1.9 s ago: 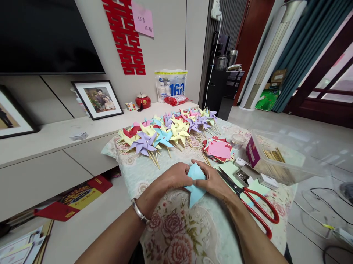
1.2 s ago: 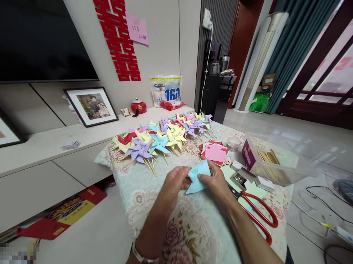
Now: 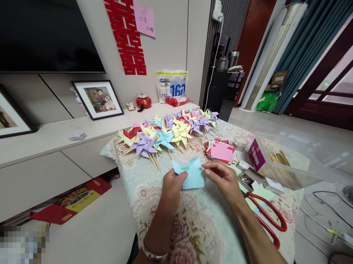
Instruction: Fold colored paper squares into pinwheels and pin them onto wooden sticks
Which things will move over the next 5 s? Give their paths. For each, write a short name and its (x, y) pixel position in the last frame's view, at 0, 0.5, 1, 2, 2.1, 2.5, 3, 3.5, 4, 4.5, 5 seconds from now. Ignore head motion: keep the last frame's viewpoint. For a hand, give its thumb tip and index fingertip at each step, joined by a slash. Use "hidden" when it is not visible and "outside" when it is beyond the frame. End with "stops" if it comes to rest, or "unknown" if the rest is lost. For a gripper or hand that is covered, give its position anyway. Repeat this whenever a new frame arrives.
light blue paper pinwheel: (190, 174) (187, 173) (191, 175) (192, 176) (192, 176) (192, 176) (192, 176) (192, 185) (195, 188) (195, 189) (199, 177)
left hand: (189, 172)/(188, 170) (188, 172)/(186, 171) (191, 175)/(189, 176) (194, 178)/(192, 177) (194, 178)/(192, 177) (193, 179)/(192, 179) (193, 179)/(191, 180) (189, 187)/(187, 186) (192, 188)/(191, 187) (194, 190)/(196, 188) (202, 175)/(200, 174)
right hand: (205, 170)/(202, 167) (197, 179)/(192, 181) (196, 182)/(198, 187) (201, 181)/(202, 185) (201, 181)/(202, 184) (201, 181)/(202, 185) (199, 176)/(203, 181) (196, 184)/(195, 159) (197, 187)/(193, 162) (199, 189)/(192, 164) (202, 177)/(202, 156)

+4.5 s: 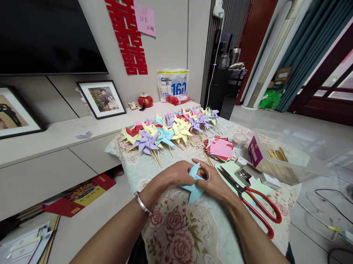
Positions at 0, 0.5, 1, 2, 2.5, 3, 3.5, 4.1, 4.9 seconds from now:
light blue paper pinwheel: (194, 183) (198, 172) (194, 174) (183, 172) (184, 172) (183, 172) (185, 174) (187, 175) (188, 175)
left hand: (193, 183)/(195, 182) (200, 169)/(199, 169) (197, 173)/(196, 173) unknown
right hand: (197, 183)/(191, 160) (201, 171)/(202, 153) (197, 173)/(195, 158) (196, 180)/(188, 174) (198, 180)/(189, 175) (192, 179)/(190, 180) (192, 180)/(192, 183) (194, 178)/(194, 182) (196, 180)/(195, 182)

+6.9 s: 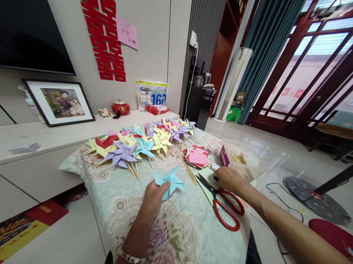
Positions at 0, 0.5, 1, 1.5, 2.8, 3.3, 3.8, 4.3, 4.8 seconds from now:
right hand: (221, 177)/(219, 181) (231, 185)/(224, 190) (224, 179)/(222, 183) (223, 178)/(220, 182) (217, 175)/(214, 177) (216, 176)/(213, 179) (216, 173)/(215, 178) (215, 172)/(215, 177) (195, 181)/(197, 182)

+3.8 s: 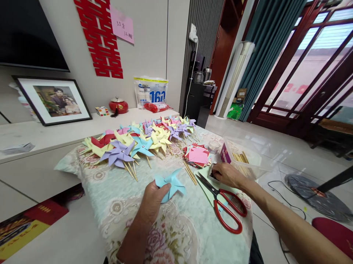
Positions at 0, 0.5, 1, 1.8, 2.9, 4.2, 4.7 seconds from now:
light blue paper pinwheel: (171, 184) (171, 184) (168, 181) (163, 180) (165, 181) (169, 181) (169, 181)
small metal pin: hidden hidden (192, 178) (169, 183) (170, 182) hidden hidden
right hand: (217, 173)/(216, 178) (216, 171)/(216, 177) (195, 181)/(197, 182) (172, 180)/(172, 186) (172, 180)/(172, 185) (171, 180)/(176, 165) (170, 180)/(173, 167)

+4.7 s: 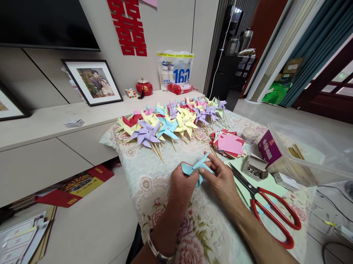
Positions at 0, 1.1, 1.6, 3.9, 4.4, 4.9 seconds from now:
light blue paper pinwheel: (197, 168) (198, 170) (197, 168) (198, 170) (197, 171) (190, 163)
wooden stick: hidden hidden hidden hidden (284, 141) (224, 166)
left hand: (200, 170)/(194, 172) (200, 171)/(195, 172) (199, 168)/(194, 169) (200, 168)/(197, 168) (200, 168)/(197, 168) (194, 163)/(188, 161)
right hand: (200, 168)/(202, 154) (200, 167)/(201, 157) (201, 167)/(202, 157) (273, 154)/(275, 152) (291, 150)/(294, 151) (226, 172)/(230, 170)

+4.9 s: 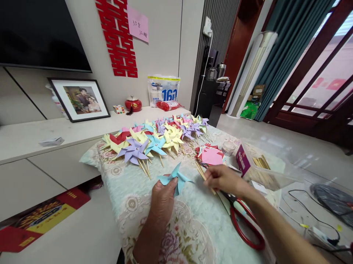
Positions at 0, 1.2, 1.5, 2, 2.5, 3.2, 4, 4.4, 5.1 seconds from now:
light blue paper pinwheel: (176, 178) (193, 190) (185, 220) (185, 224) (192, 200) (197, 196) stops
wooden stick: (205, 178) (178, 201) (180, 187) (178, 189) (176, 198) (186, 186) (189, 187) stops
left hand: (179, 178)/(174, 176) (169, 176)/(179, 180) (164, 177)/(178, 187) (176, 177)/(177, 175) (181, 180)/(180, 180) (190, 186)/(188, 186) stops
right hand: (207, 183)/(210, 182) (197, 191)/(198, 187) (188, 219)/(188, 211) (186, 221)/(185, 214) (192, 198)/(195, 198) (194, 189)/(193, 193) (194, 187)/(193, 191) stops

